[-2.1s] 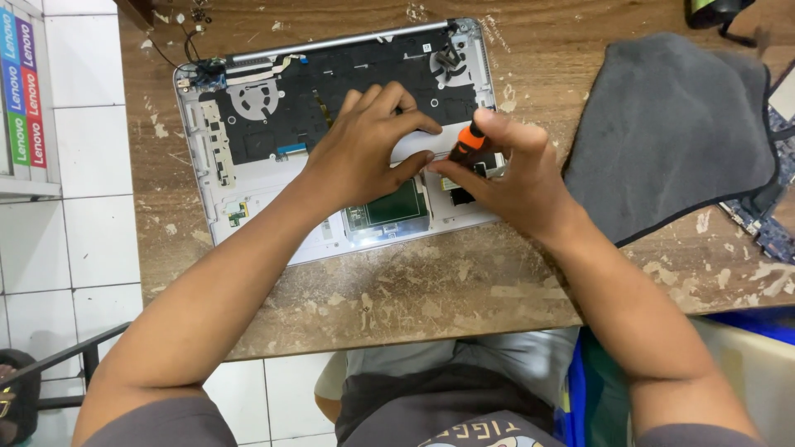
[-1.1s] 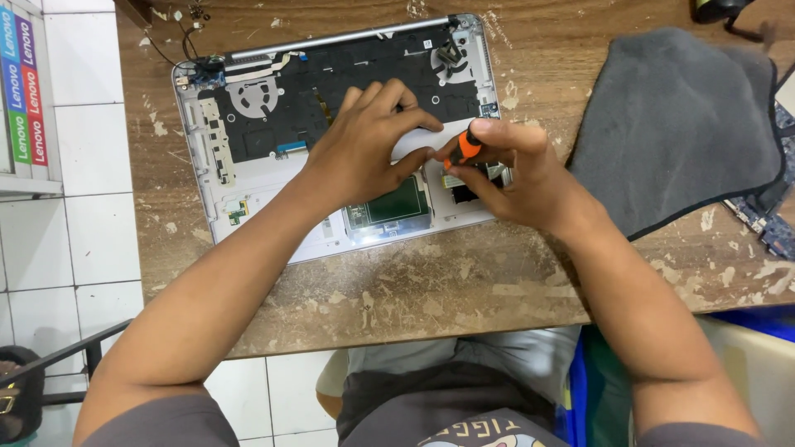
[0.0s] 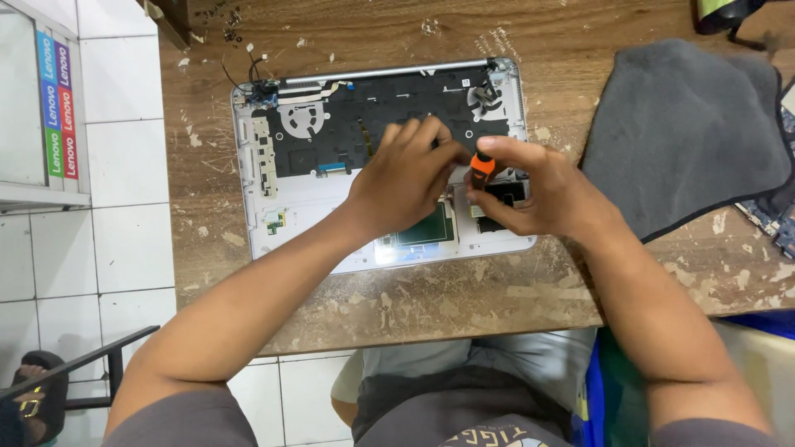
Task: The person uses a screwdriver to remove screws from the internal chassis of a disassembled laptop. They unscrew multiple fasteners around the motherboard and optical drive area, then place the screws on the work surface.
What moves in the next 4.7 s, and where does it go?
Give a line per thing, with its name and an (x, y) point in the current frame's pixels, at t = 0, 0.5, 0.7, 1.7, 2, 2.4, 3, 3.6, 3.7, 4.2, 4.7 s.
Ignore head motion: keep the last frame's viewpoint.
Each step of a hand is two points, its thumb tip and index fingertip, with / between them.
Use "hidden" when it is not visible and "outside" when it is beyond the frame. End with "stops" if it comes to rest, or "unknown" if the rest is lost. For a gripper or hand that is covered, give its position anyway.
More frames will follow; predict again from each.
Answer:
orange and black screwdriver: (482, 168) (492, 167) (490, 164) (497, 154) (506, 152) (518, 150) (524, 149) (495, 152) (494, 151) (476, 162) (474, 166)
left hand: (452, 164)/(457, 165) (454, 166)/(456, 166) (454, 168)/(458, 166) (454, 163)/(456, 169) (457, 168)/(457, 170) (474, 200)/(466, 164) (467, 178)/(454, 170) (448, 145)/(458, 151) (448, 146)/(458, 151) (440, 132)/(459, 116) (485, 184)/(492, 173)
right hand: (474, 194)/(483, 142) (483, 196)/(508, 150) (472, 193)/(493, 141) (474, 175)/(529, 118) (480, 173)/(539, 118) (490, 171)/(552, 120) (498, 167)/(567, 117) (468, 173)/(523, 121) (468, 171)/(524, 117) (460, 179)/(485, 132) (457, 187)/(457, 148)

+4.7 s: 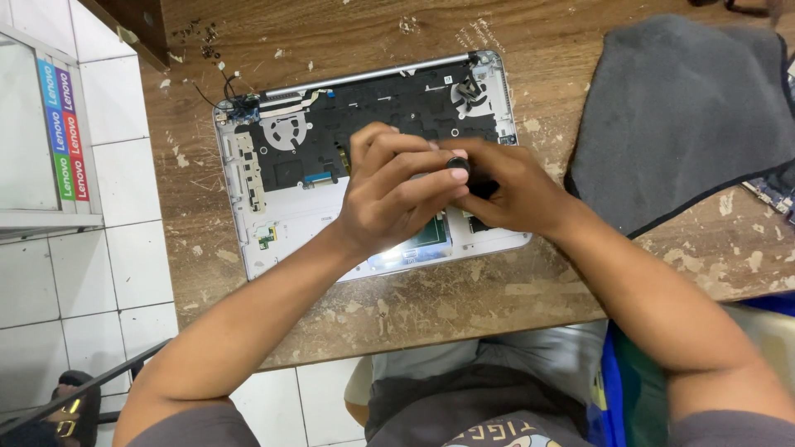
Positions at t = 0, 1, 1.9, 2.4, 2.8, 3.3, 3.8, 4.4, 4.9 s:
orange and black screwdriver: (456, 168) (455, 168) (448, 177) (450, 179) (447, 172) (444, 163) (442, 160) (450, 157) (452, 167)
left hand: (466, 186)/(470, 175) (459, 184)/(468, 158) (460, 191)/(459, 167) (462, 187)/(460, 164) (453, 181)/(456, 150) (452, 179)/(450, 141) (454, 178)/(447, 136) (452, 178)/(451, 133) (454, 183)/(461, 146)
right hand: (444, 189)/(439, 150) (436, 191)/(448, 184) (445, 190)/(434, 166) (437, 185)/(436, 174) (427, 189)/(441, 182) (435, 194)/(426, 191) (439, 192)/(429, 187) (432, 197)/(427, 178) (445, 193)/(428, 182)

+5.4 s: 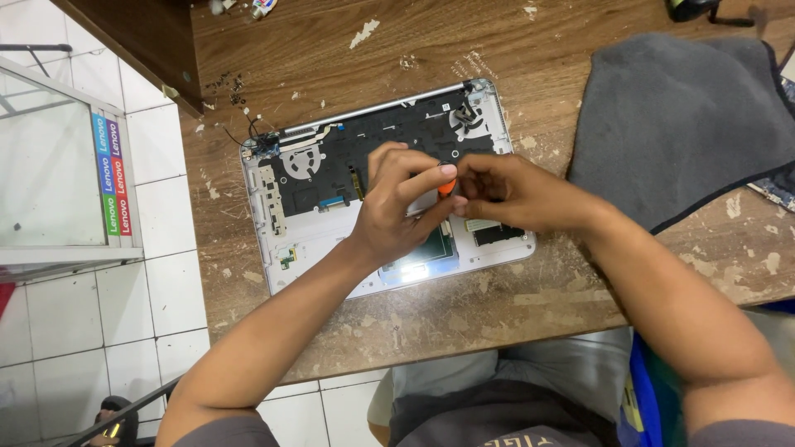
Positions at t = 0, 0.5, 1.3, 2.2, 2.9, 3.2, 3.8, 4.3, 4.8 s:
orange and black screwdriver: (447, 186) (448, 185) (465, 201) (455, 192) (441, 193) (447, 197) (442, 195) (448, 200) (456, 195)
left hand: (461, 199)/(453, 169) (459, 195)/(454, 167) (468, 211)/(467, 176) (457, 201)/(463, 170) (453, 203)/(444, 177) (462, 217)/(453, 180) (457, 206)/(446, 179) (462, 207)/(456, 181) (468, 214)/(462, 178)
right hand: (458, 211)/(450, 197) (465, 213)/(456, 192) (445, 211)/(455, 204) (440, 206)/(448, 203) (427, 211)/(434, 201) (430, 213)/(452, 202) (435, 205)/(446, 198) (432, 209)/(447, 199) (434, 209)/(462, 200)

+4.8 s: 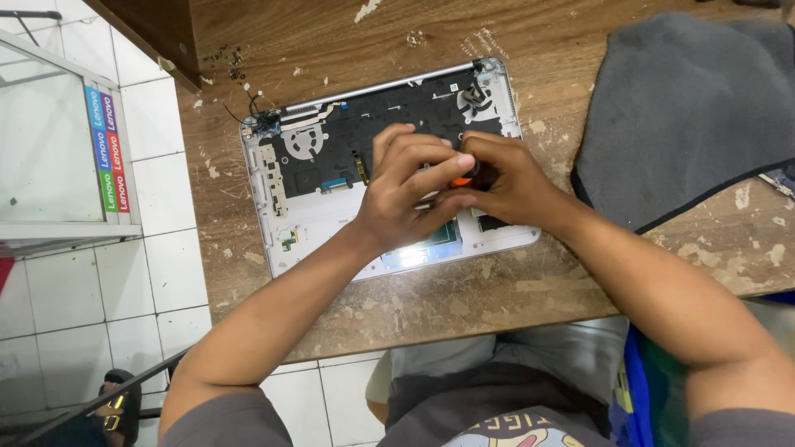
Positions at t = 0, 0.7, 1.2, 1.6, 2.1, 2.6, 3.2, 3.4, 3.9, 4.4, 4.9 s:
orange and black screwdriver: (462, 176) (464, 178) (464, 174) (472, 167) (462, 173) (462, 184) (451, 169) (457, 176) (456, 190) (490, 147) (523, 117)
left hand: (474, 197)/(471, 159) (476, 193)/(466, 158) (465, 190)/(467, 155) (466, 188)/(471, 152) (461, 189)/(468, 157) (464, 202)/(470, 167) (449, 182)/(456, 151) (464, 200)/(464, 154) (469, 205)/(462, 177) (451, 168)/(459, 120) (473, 184)/(458, 188)
right hand: (439, 191)/(468, 182) (448, 189)/(472, 181) (452, 180)/(469, 178) (457, 180)/(471, 174) (448, 188)/(471, 180) (442, 196)/(465, 183) (440, 193)/(450, 186) (449, 194)/(462, 176) (447, 199)/(464, 178) (456, 177)/(472, 161) (497, 131)/(513, 114)

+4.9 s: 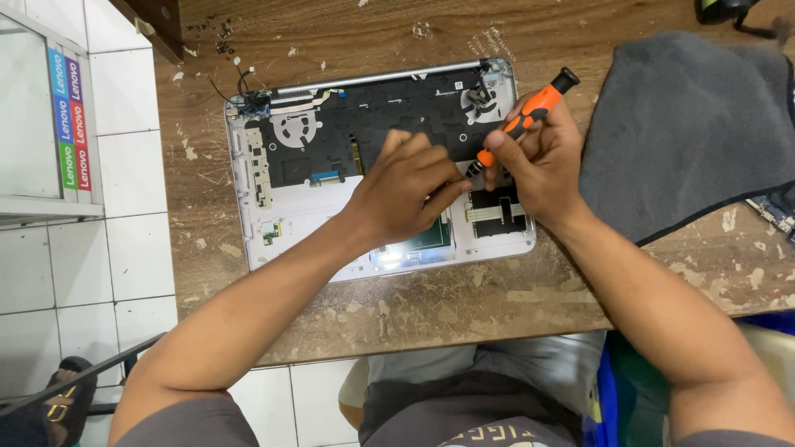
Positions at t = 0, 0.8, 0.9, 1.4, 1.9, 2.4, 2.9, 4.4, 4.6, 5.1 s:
orange and black screwdriver: (522, 123) (548, 99) (551, 97) (525, 115) (514, 122) (512, 122) (503, 132) (440, 163) (423, 167) (411, 173)
left hand: (468, 186)/(452, 189) (477, 200)/(457, 206) (483, 215)/(467, 210) (480, 225)/(465, 221) (493, 275)/(458, 263) (504, 291)/(476, 271) (511, 344)/(469, 329) (509, 329)/(509, 314) (454, 244)/(468, 240) (417, 180)/(425, 156)
right hand: (495, 135)/(512, 119) (545, 85)/(556, 64) (546, 81)/(557, 61) (502, 116)/(553, 57) (494, 125)/(553, 55) (492, 126)/(543, 60) (481, 141)/(533, 73) (420, 188)/(448, 134) (420, 182)/(428, 136) (411, 192)/(401, 198)

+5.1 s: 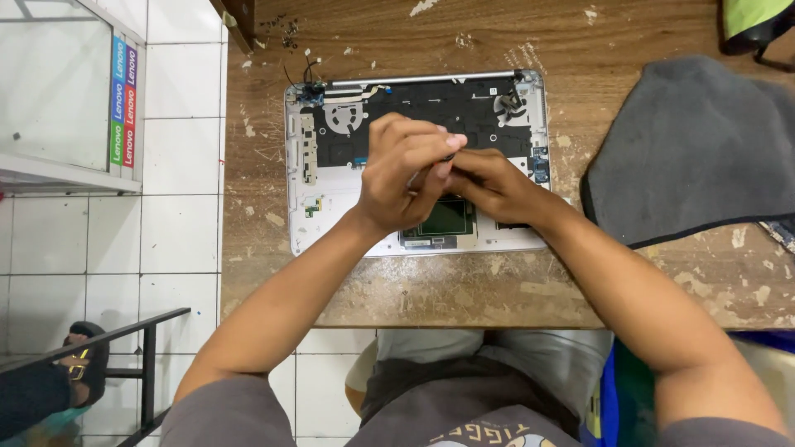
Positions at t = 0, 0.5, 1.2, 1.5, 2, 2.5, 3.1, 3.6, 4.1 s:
orange and black screwdriver: (445, 159) (448, 175) (446, 161) (440, 165) (439, 165) (451, 160) (454, 168) stops
left hand: (451, 163)/(460, 142) (470, 183)/(460, 162) (453, 166)/(461, 143) (467, 168)/(451, 149) (468, 166)/(447, 154) (468, 168)/(465, 145) (468, 172)/(473, 149) (470, 173)/(472, 154) (468, 169)/(468, 148)
right hand: (441, 179)/(432, 183) (435, 188)/(439, 179) (446, 173)/(432, 173) (444, 175)/(439, 176) (445, 177)/(438, 176) (446, 177)/(427, 172) (446, 189)/(433, 173) (448, 186)/(442, 173) (444, 187)/(443, 169)

